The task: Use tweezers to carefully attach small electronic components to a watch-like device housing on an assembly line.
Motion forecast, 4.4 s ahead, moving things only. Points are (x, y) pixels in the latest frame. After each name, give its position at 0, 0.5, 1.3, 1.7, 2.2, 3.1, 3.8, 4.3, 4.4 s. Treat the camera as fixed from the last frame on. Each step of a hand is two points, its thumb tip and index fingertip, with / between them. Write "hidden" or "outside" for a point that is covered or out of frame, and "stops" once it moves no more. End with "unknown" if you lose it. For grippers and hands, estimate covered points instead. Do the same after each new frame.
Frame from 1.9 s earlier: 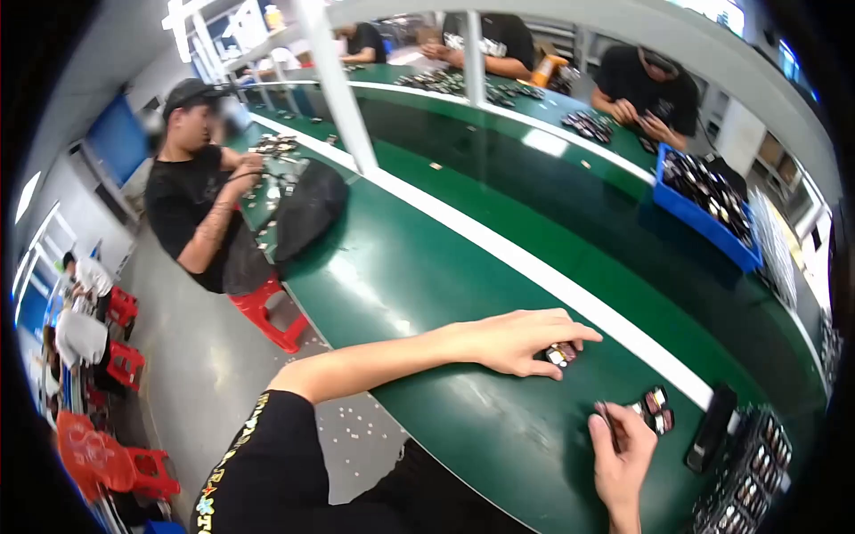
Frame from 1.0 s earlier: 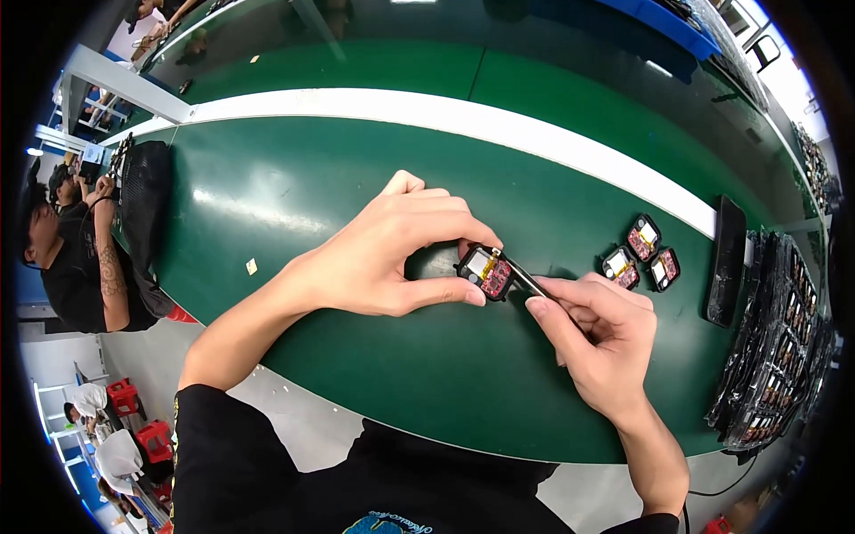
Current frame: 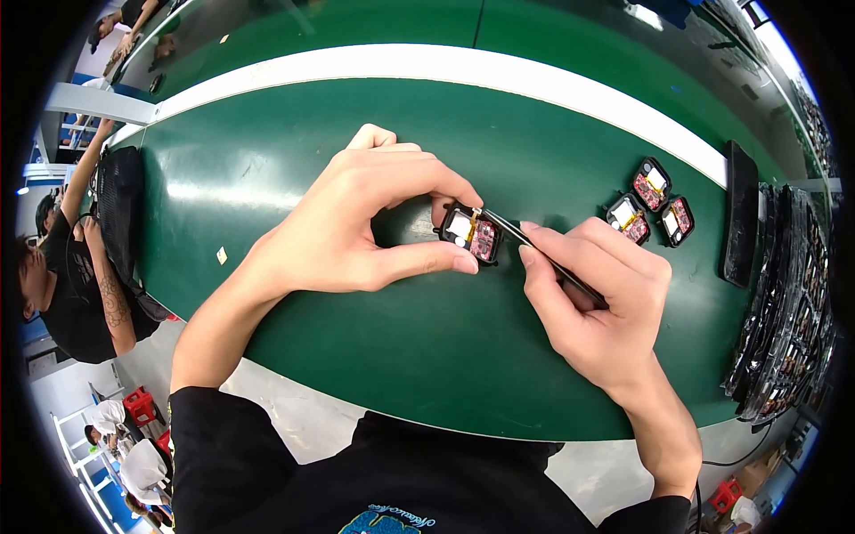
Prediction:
metal tweezers: (541, 256) (528, 252) (532, 259) (537, 260) (536, 263) (533, 266) (544, 267) (568, 251) (565, 264)
left hand: (455, 273)/(470, 208) (453, 270)/(466, 208) (435, 280)/(465, 212) (446, 270)/(464, 214) (445, 279)/(470, 216) (444, 280)/(461, 221) (445, 285)/(469, 219) (463, 279)/(487, 219) (464, 269)/(494, 214)
right hand: (531, 256)/(530, 237) (525, 254)/(520, 228) (525, 257)/(518, 241) (527, 256)/(523, 242) (527, 257)/(520, 246) (525, 262)/(519, 251) (533, 267)/(534, 253) (551, 248)/(557, 221) (544, 261)/(546, 235)

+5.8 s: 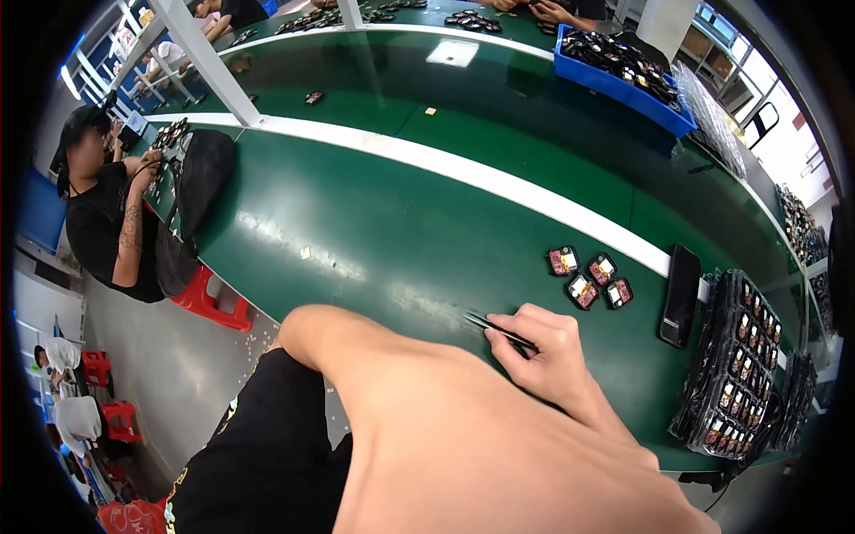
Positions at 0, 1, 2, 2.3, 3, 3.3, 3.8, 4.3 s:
metal tweezers: (502, 332) (490, 332) (496, 329) (497, 329) (505, 323) (537, 309) (536, 301) (529, 307)
black watch housing with red circuit board: (314, 97) (314, 97) (314, 97) (343, 106) (390, 122) (492, 263) (490, 276) (485, 296)
right hand: (492, 333)/(492, 319) (483, 335)/(481, 320) (490, 335)/(489, 319) (488, 332)/(488, 318) (493, 324)/(494, 310) (527, 309)/(529, 296) (527, 301)/(529, 286) (526, 305)/(523, 296)

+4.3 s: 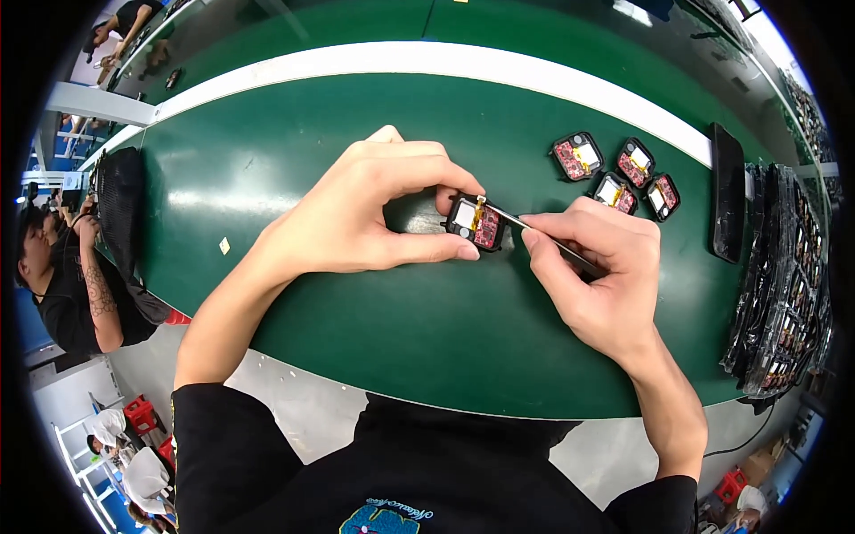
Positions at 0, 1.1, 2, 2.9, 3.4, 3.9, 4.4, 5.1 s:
metal tweezers: (541, 239) (537, 237) (534, 239) (535, 249) (538, 240) (565, 223) (553, 228) (519, 259)
black watch housing with red circuit board: (474, 223) (474, 216) (466, 227) (467, 233) (466, 220) (477, 217) (507, 124) (557, 150)
black watch housing with red circuit board: (172, 77) (172, 77) (172, 77) (172, 77) (172, 77) (172, 77) (172, 77) (240, 52)
left hand: (455, 258)/(477, 198) (450, 249)/(466, 192) (435, 258)/(466, 199) (443, 257)/(466, 214) (451, 256)/(471, 196) (475, 250)/(481, 199) (506, 147)/(505, 100) (284, 40)/(260, 23)
right hand: (536, 235)/(530, 224) (528, 239)/(527, 219) (527, 238)/(520, 223) (526, 247)/(521, 238) (528, 239)/(526, 223) (553, 223)/(553, 208) (543, 235)/(538, 214) (504, 264)/(503, 246)

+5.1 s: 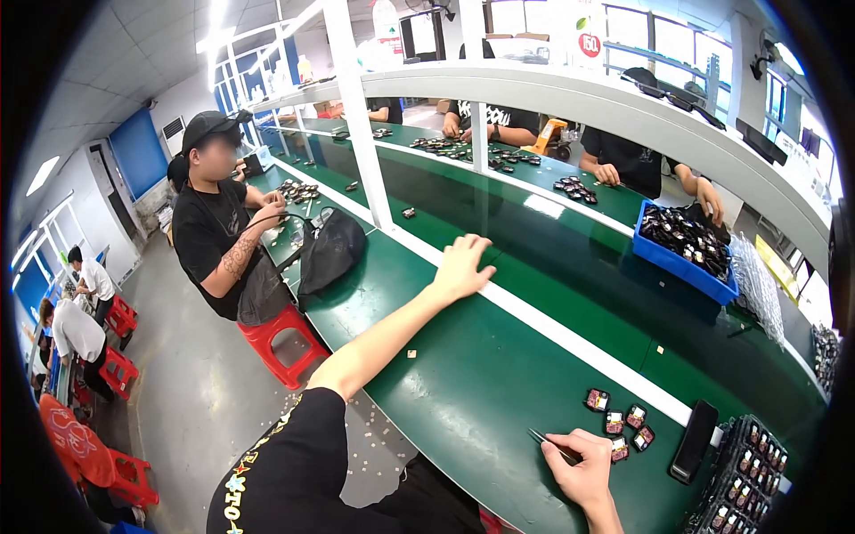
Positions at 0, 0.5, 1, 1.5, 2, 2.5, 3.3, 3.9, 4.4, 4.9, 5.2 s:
black watch housing with red circuit board: (481, 257) (503, 269) (557, 382) (552, 409) (552, 409) (556, 407) (548, 411) stops
left hand: (494, 267)/(488, 244) (500, 281)/(499, 257) (532, 404)/(550, 378) (522, 425)/(547, 408) (523, 425)/(549, 408) (528, 423)/(549, 404) (515, 424)/(543, 408) stops
right hand: (546, 446)/(550, 437) (554, 444)/(558, 435) (558, 437)/(561, 427) (565, 437)/(566, 431) (563, 435)/(564, 429) (562, 435)/(567, 423) (562, 435)/(563, 426) stops

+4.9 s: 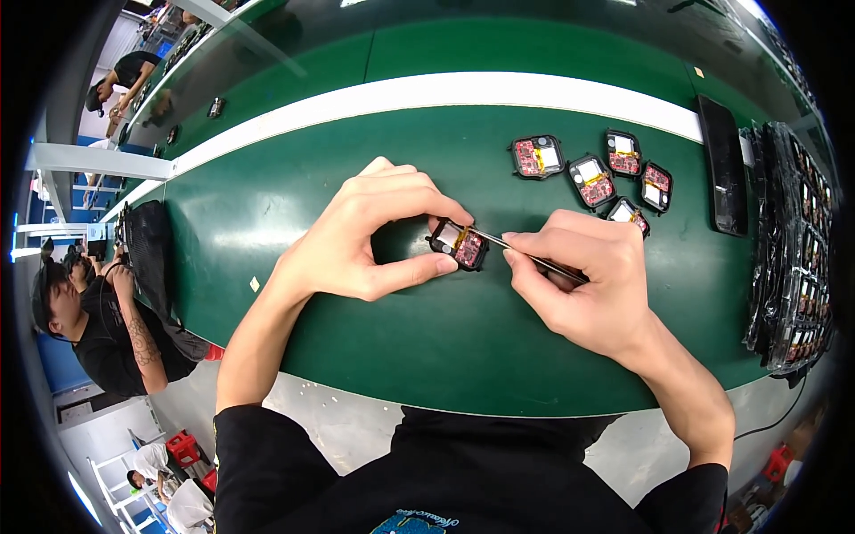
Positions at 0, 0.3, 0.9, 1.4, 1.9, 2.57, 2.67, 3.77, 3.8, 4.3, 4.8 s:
metal tweezers: (528, 255) (524, 254) (551, 235) (617, 165) (613, 201) (557, 224) (533, 227) (542, 225) (540, 226) (536, 220) (555, 213)
black watch housing with red circuit board: (458, 244) (458, 241) (461, 238) (461, 230) hidden hidden hidden hidden hidden (606, 187) (606, 187)
black watch housing with red circuit board: (215, 107) (215, 107) (215, 107) (215, 107) (215, 107) (215, 107) (215, 107) (448, 164) (446, 167) (448, 151) (446, 227)
left hand: (436, 268)/(459, 223) (437, 268)/(458, 223) (446, 265)/(460, 213) (444, 259)/(464, 207) (599, 216)/(613, 129) (343, 90)/(305, 48) (288, 89)/(252, 69) (480, 185)/(471, 128) (477, 186)/(469, 130) (472, 179)/(468, 128) (494, 232)/(494, 176)
right hand: (520, 256)/(515, 246) (518, 257)/(513, 247) (540, 233)/(539, 216) (605, 162)/(603, 135) (597, 191)/(606, 162) (536, 222)/(536, 200) (518, 227)/(516, 210) (523, 225)/(524, 209) (522, 229)/(524, 213) (516, 223)/(518, 206) (544, 215)/(546, 202)

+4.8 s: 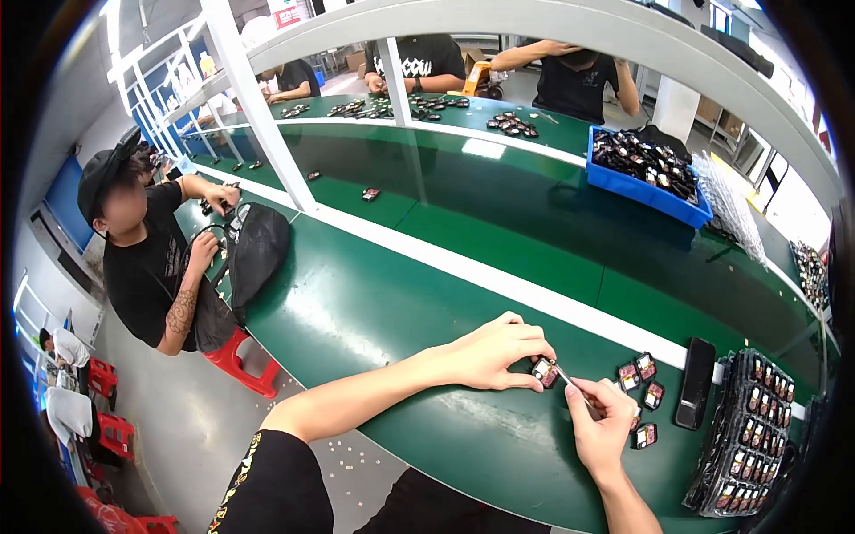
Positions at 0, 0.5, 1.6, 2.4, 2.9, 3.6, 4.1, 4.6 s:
left hand: (537, 391)/(550, 359) (531, 398)/(544, 371) (530, 395)/(547, 365) (525, 393)/(543, 365) (527, 395)/(544, 367) (518, 394)/(543, 369) stops

